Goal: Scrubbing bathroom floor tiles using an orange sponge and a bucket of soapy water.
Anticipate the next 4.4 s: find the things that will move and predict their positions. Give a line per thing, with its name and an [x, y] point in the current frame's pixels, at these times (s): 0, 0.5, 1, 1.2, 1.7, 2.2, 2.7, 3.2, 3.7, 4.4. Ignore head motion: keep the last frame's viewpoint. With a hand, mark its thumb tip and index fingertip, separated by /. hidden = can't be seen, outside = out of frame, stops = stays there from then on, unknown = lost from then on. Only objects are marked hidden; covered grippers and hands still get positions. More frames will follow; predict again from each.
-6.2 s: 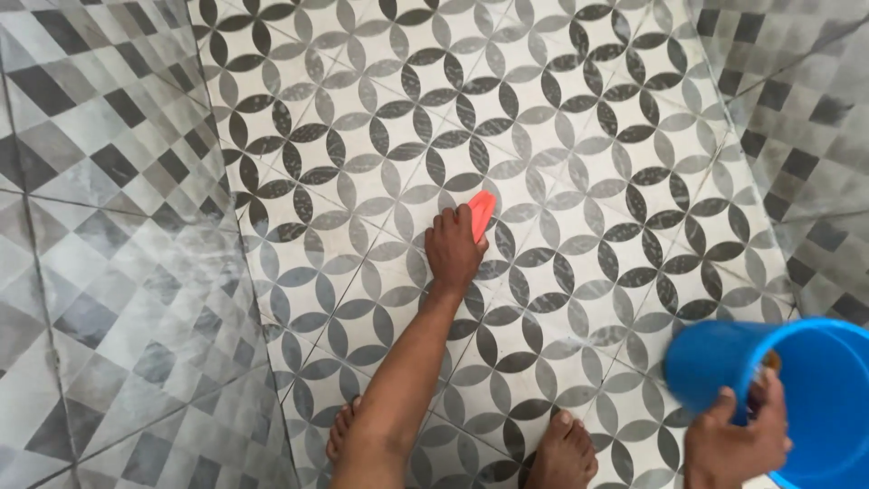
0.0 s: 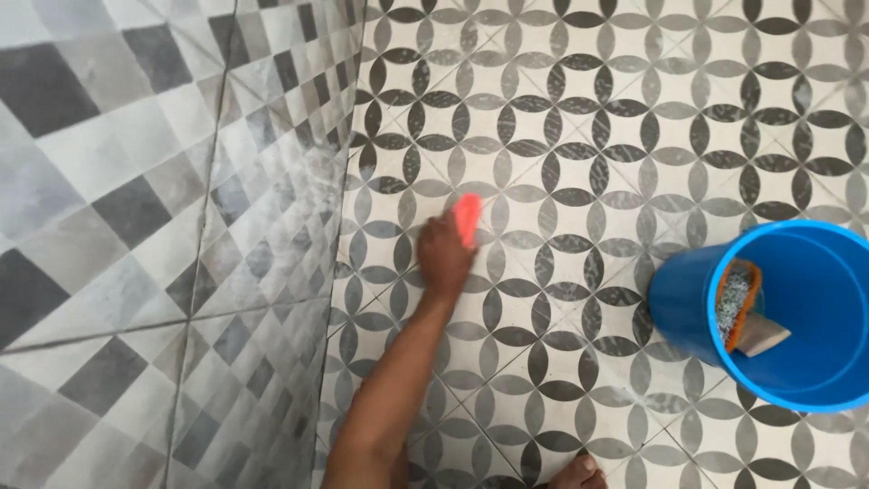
orange scrubbing sponge: [464, 224] [371, 238] [363, 195] [361, 187] [351, 158] [363, 177] [369, 218] [390, 254] [390, 212] [404, 140]
left hand: [478, 248]/[454, 213] [394, 249]/[358, 238] [380, 204]/[345, 196] [378, 195]/[345, 190] [367, 169]/[334, 159] [379, 194]/[344, 179] [386, 229]/[352, 220] [408, 268]/[378, 257] [405, 228]/[375, 214] [417, 157]/[387, 138]

